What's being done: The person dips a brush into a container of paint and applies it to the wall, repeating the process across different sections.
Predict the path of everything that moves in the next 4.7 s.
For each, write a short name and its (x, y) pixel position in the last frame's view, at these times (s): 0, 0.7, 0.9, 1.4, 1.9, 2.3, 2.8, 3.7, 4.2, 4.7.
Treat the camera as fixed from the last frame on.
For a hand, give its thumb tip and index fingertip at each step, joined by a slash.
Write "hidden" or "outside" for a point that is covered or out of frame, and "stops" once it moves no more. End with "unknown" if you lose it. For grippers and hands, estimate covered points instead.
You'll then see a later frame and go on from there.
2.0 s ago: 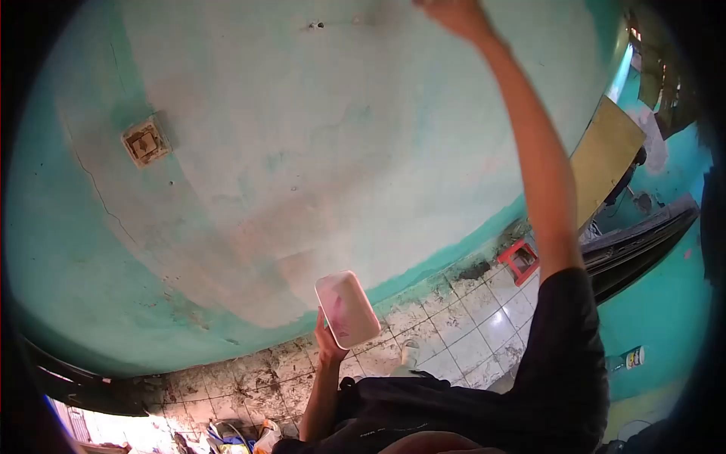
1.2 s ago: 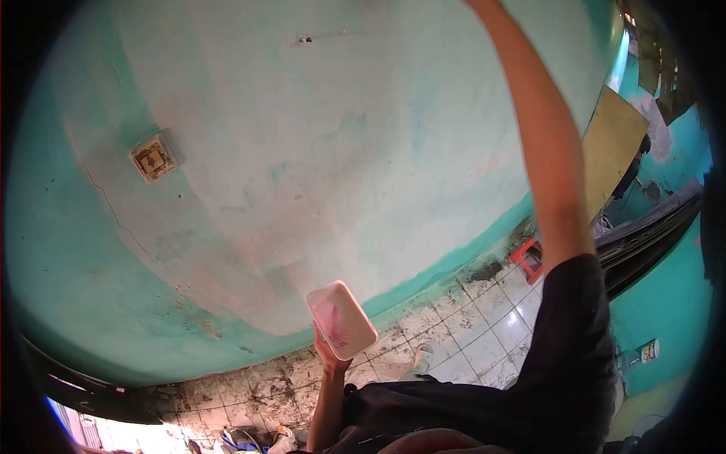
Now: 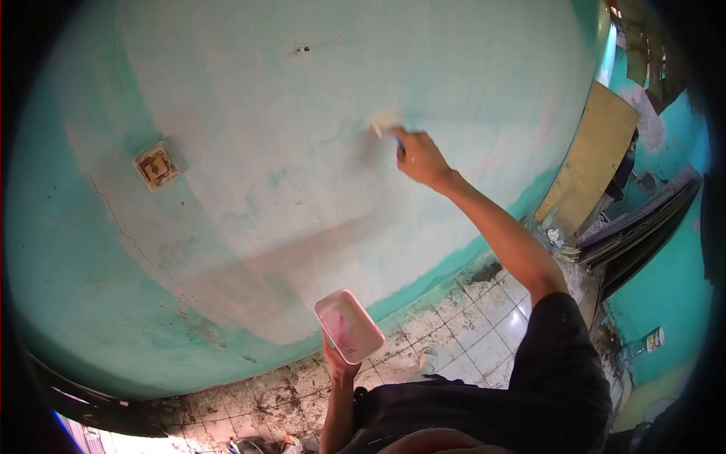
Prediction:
pink plastic paint container: (348, 326) (339, 334) (338, 334) (348, 336) (351, 326) (367, 310) (395, 291) (461, 295) (467, 295) (473, 294)
blue-handled paintbrush: (391, 129) (394, 117) (397, 195) (410, 10) (400, 149) (400, 53) (426, 220) (475, 297) (486, 292) (493, 286)
left hand: (322, 329)/(342, 313) (310, 337)/(328, 319) (312, 336)/(330, 320) (320, 338)/(341, 321) (324, 328)/(344, 312) (337, 312)/(357, 296) (367, 293)/(381, 276) (435, 301)/(449, 288) (446, 297)/(453, 288) (449, 295)/(458, 286)
right hand: (404, 148)/(397, 133) (399, 135)/(397, 119) (408, 186)/(405, 181) (405, 14)/(407, 6) (412, 152)/(411, 148) (407, 72)/(407, 57) (442, 233)/(431, 221) (492, 296)/(485, 297) (500, 286)/(492, 287) (504, 281)/(495, 281)

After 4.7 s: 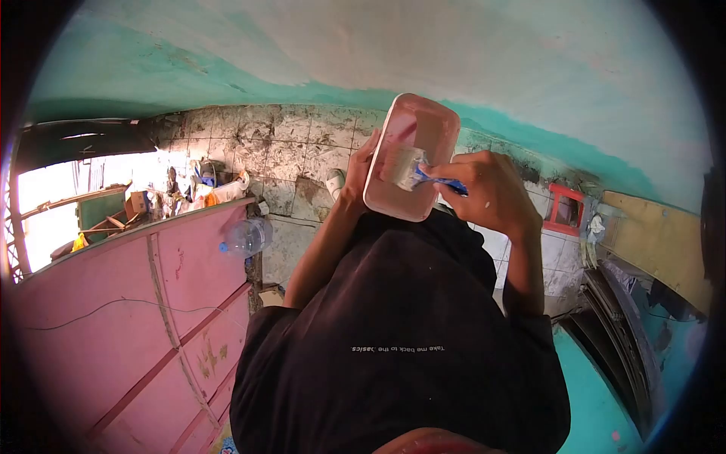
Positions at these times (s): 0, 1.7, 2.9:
pink plastic paint container: (411, 157) (364, 143) (272, 110)
blue-handled paintbrush: (421, 174) (410, 153) hidden
left hand: (373, 128)/(407, 130) (356, 138)/(364, 121) (256, 103)/(285, 98)
right hand: (443, 185)/(430, 171) (429, 176)/(422, 128) unknown

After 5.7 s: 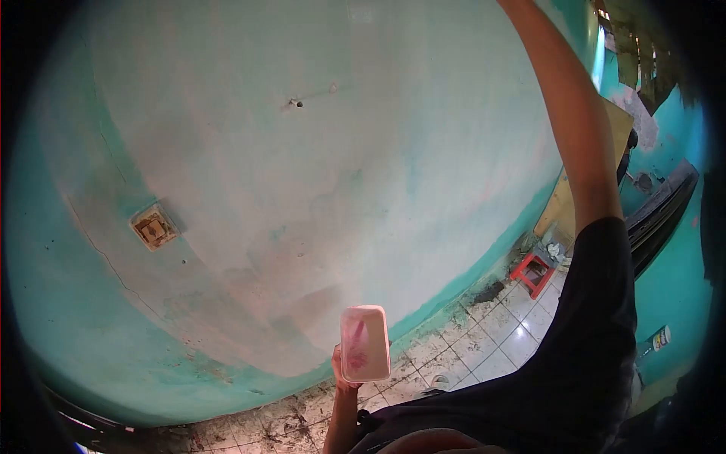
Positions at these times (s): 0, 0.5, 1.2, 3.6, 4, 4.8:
pink plastic paint container: hidden (353, 345) (357, 343) (360, 356) (349, 364) (357, 379)
blue-handled paintbrush: hidden (411, 154) (411, 109) hidden (385, 234) (390, 305)

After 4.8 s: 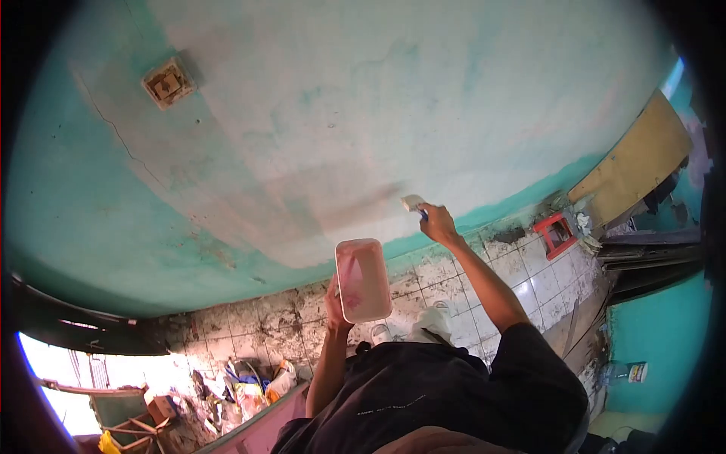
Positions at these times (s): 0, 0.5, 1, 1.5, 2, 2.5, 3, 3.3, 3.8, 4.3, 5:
pink plastic paint container: (363, 280) (396, 272) (453, 255) (486, 243) (511, 255) (505, 258) (498, 242) (493, 245) (499, 251) stops
blue-handled paintbrush: (416, 208) (431, 246) (473, 258) (501, 245) (528, 254) (526, 258) (520, 257) (529, 249) (522, 259) stops
left hand: (342, 282)/(348, 264) (383, 270)/(382, 252) (426, 245)/(443, 241) (470, 239)/(477, 231) (498, 244)/(507, 239) (491, 248)/(499, 242) (477, 245)/(489, 236) (477, 248)/(484, 235) (480, 249)/(490, 241) (494, 249)/(491, 240) (486, 255)/(493, 243)
right hand: (423, 217)/(419, 206) (448, 254)/(435, 238) (491, 262)/(481, 257) (513, 250)/(506, 246) (539, 254)/(529, 251) (536, 257)/(527, 254) (533, 260)/(524, 256) (541, 250)/(533, 244) (530, 256)/(530, 255) stops

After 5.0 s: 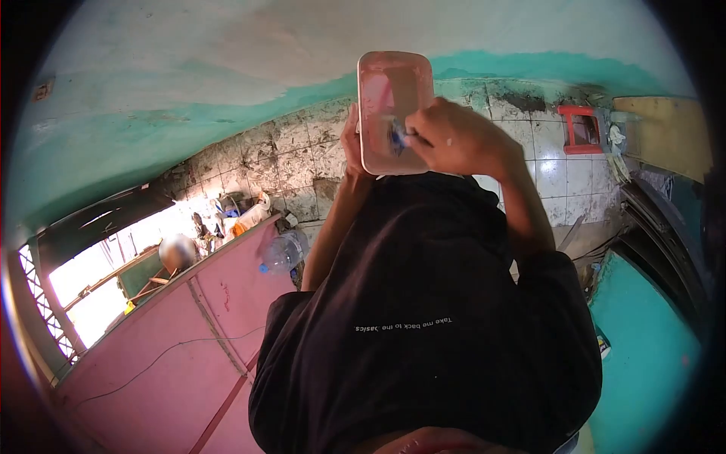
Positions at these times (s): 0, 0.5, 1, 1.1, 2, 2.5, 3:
pink plastic paint container: (395, 111) (392, 109) (388, 122) (390, 125) (380, 102) (368, 110) (335, 121)
blue-handled paintbrush: (398, 136) (394, 139) (394, 121) (391, 141) (404, 133) (390, 144) (363, 117)
left hand: (354, 113)/(382, 96) (386, 120)/(386, 98) (380, 120)/(379, 102) (369, 119)/(382, 104) (334, 104)/(371, 85) (319, 111)/(357, 90) (293, 125)/(322, 100)
right hand: (413, 138)/(429, 137) (407, 144)/(421, 139) (409, 131)/(421, 122) (403, 141)/(412, 130) (425, 149)/(426, 131) (414, 151)/(419, 143) (388, 132)/(383, 113)

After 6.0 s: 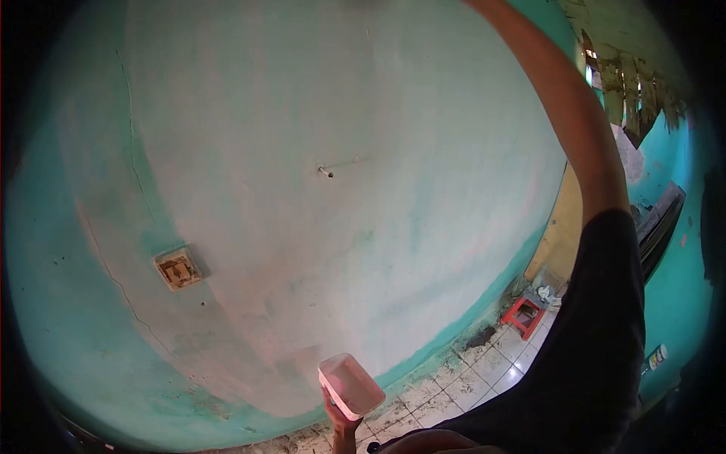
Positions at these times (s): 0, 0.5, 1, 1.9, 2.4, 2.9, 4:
pink plastic paint container: hidden (361, 375) (362, 375) (364, 377) (359, 375) (358, 374) (342, 398)
blue-handled paintbrush: hidden (410, 80) hidden hidden (421, 104) hidden (387, 251)

